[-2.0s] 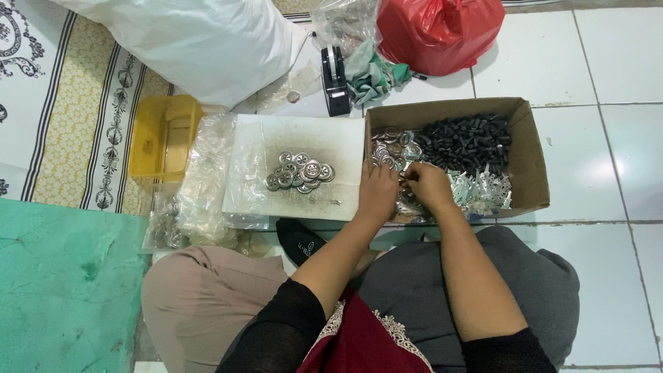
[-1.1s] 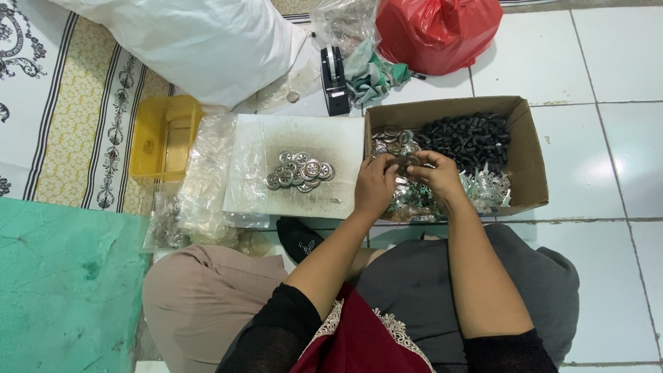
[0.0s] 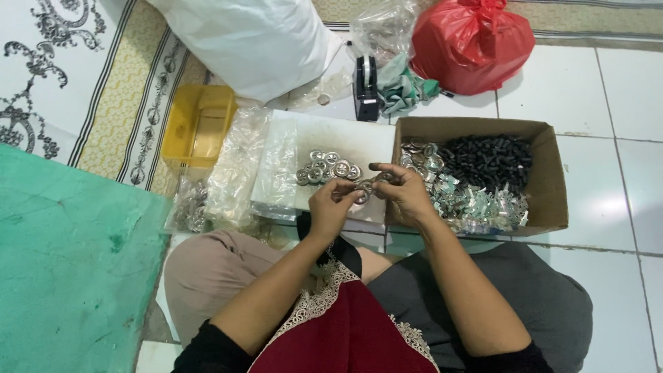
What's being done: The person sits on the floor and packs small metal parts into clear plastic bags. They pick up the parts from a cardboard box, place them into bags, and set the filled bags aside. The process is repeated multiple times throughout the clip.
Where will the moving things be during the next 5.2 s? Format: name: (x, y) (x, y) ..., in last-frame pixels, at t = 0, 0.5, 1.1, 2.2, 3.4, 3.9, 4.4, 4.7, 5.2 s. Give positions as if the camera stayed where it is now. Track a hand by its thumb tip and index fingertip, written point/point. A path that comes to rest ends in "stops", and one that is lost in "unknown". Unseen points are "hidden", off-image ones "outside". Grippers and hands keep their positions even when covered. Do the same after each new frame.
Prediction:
bunch of silver metal discs: (366, 188) (327, 167) (320, 165) hidden hidden hidden hidden hidden hidden
bunch of silver metal discs: hidden hidden hidden hidden (435, 182) (382, 183) (328, 165) hidden hidden
left hand: (364, 195)/(355, 186) (314, 174)/(310, 163) (303, 170)/(309, 154) (418, 209)/(424, 208) (424, 187)/(427, 179) (378, 191)/(375, 171) (321, 173)/(316, 153) (282, 169)/(279, 148) (259, 174)/(254, 160)
right hand: (371, 188)/(375, 166) (331, 171)/(333, 154) (337, 162)/(332, 152) (423, 203)/(418, 195) (435, 182)/(440, 171) (386, 188)/(395, 164) (338, 173)/(336, 157) (343, 167)/(342, 155) (285, 165)/(283, 156)

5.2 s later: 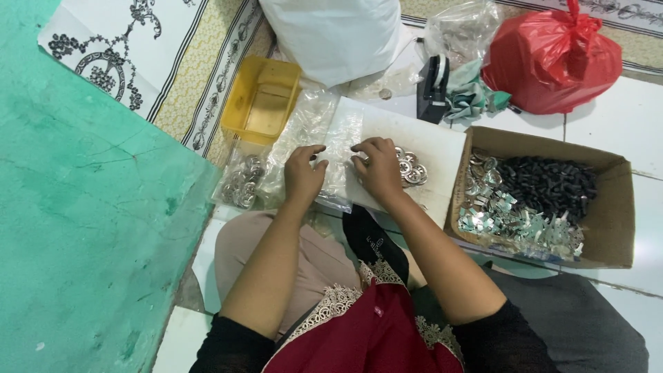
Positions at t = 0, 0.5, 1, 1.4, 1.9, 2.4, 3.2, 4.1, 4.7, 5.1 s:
small clear plastic bag: (337, 161) (323, 176) (322, 186) (342, 174) (347, 178) (343, 183) (336, 182) (335, 177) (350, 167) (351, 166)
left hand: (325, 163)/(324, 148) (321, 153)/(315, 141) (321, 143)/(309, 119) (343, 158)/(338, 140) (347, 165)/(345, 164) (335, 171)/(329, 167) (336, 172)/(336, 183) (320, 167)/(329, 160) (347, 165)/(347, 153) (347, 162)/(346, 150)
right hand: (354, 158)/(353, 149) (323, 165)/(326, 156) (321, 170)/(331, 154) (366, 173)/(366, 127) (357, 180)/(371, 132) (355, 181)/(355, 148) (332, 170)/(351, 142) (375, 159)/(376, 152) (377, 176)/(372, 160) (389, 167)/(380, 157)

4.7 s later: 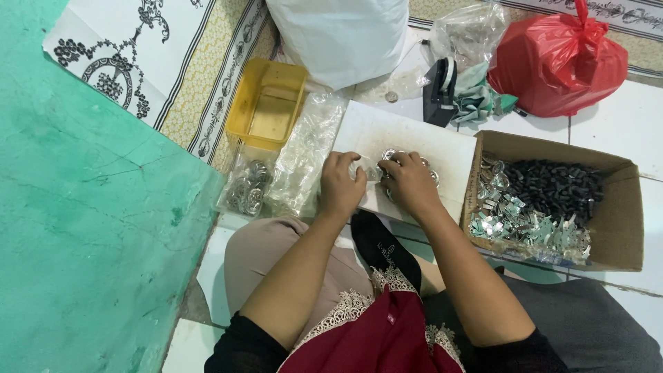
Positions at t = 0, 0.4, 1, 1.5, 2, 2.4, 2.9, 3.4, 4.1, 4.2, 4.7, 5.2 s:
small clear plastic bag: (360, 174) (362, 173) (359, 175) (365, 174) (365, 174) (364, 174) (361, 175) (344, 179) (361, 172) stops
few silver metal discs: hidden (390, 166) (377, 163) hidden hidden hidden hidden hidden hidden hidden hidden hidden
few silver metal discs: hidden hidden hidden (415, 173) (420, 168) (423, 171) (374, 170) hidden hidden hidden hidden hidden
few silver metal discs: hidden hidden hidden hidden hidden hidden hidden hidden hidden hidden (415, 150) (382, 154)
left hand: (358, 172)/(358, 160) (358, 169)/(357, 157) (364, 176)/(364, 159) (362, 179)/(368, 158) (363, 179)/(369, 157) (365, 179)/(370, 157) (366, 179)/(371, 156) (346, 170)/(346, 142) (369, 174)/(362, 142) (371, 175)/(364, 143) stops
right hand: (387, 182)/(382, 165) (399, 173)/(390, 162) (374, 166)/(379, 152) (411, 190)/(413, 164) (424, 184)/(419, 173) (429, 177)/(431, 167) (379, 174)/(375, 162) (386, 165)/(381, 151) (381, 184)/(383, 179) (384, 179)/(388, 175) (413, 154)/(418, 143) (388, 155)/(393, 144)

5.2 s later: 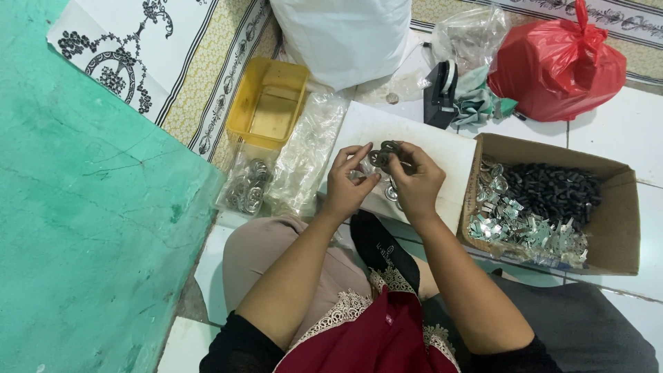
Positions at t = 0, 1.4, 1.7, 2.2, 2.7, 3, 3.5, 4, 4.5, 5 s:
few silver metal discs: hidden hidden (393, 163) (399, 157) (406, 150) (419, 137) (378, 161) hidden hidden hidden
left hand: (376, 177)/(369, 143) (370, 172)/(361, 141) (373, 174)/(363, 141) (376, 176)/(367, 143) (375, 176)/(369, 143) (379, 176)/(371, 143) (376, 176)/(369, 142) (379, 171)/(368, 138) (352, 161)/(351, 137) (356, 162)/(356, 141)
right hand: (390, 156)/(396, 145) (402, 149)/(405, 133) (389, 178)/(388, 153) (394, 175)/(390, 160) (411, 152)/(411, 138) (426, 138)/(432, 125) (378, 162)/(379, 151) (379, 166)/(382, 146) (400, 146)/(395, 140) (379, 179)/(377, 177)

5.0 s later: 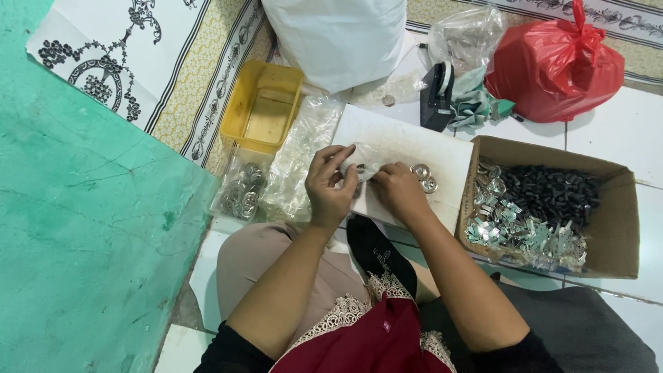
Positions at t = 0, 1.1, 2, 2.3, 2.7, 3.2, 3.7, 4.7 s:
few silver metal discs: hidden hidden hidden (410, 151) (368, 168) hidden hidden hidden
few silver metal discs: hidden hidden hidden hidden hidden (410, 187) (413, 184) (404, 162)
left hand: (353, 167)/(352, 146) (361, 170)/(360, 146) (361, 172)/(359, 147) (359, 170)/(359, 147) (363, 171)/(360, 146) (367, 173)/(361, 145) (372, 173)/(364, 150) (384, 185)/(377, 152)
right hand: (376, 183)/(374, 181) (380, 191)/(386, 179) (390, 181)/(386, 166) (403, 151)/(409, 134) (391, 152)/(391, 142) (412, 206)/(406, 174) (409, 204)/(413, 177) (392, 171)/(404, 150)

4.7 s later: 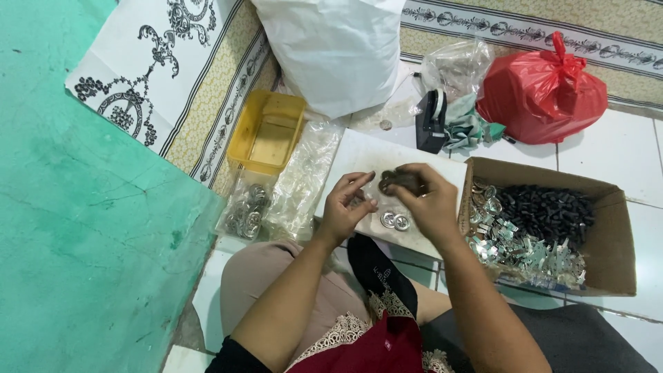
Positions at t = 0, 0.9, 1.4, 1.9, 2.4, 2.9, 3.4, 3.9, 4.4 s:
few silver metal discs: (398, 182) (377, 191) (363, 189) hidden hidden hidden hidden hidden hidden
few silver metal discs: hidden hidden (415, 200) (421, 202) (421, 201) (412, 182) (382, 188) (373, 193) hidden
left hand: (380, 204)/(373, 173) (376, 205)/(371, 172) (365, 191)/(355, 166) (355, 194)/(353, 173) (362, 194)/(362, 170) (368, 197)/(359, 167) (365, 194)/(358, 167) stops
right hand: (387, 191)/(398, 171) (375, 202)/(374, 183) (413, 181)/(408, 166) (419, 210)/(414, 195) (426, 204)/(423, 189) (411, 188)/(419, 170) (382, 195)/(386, 183) (382, 198)/(393, 173) (406, 176)/(405, 164)

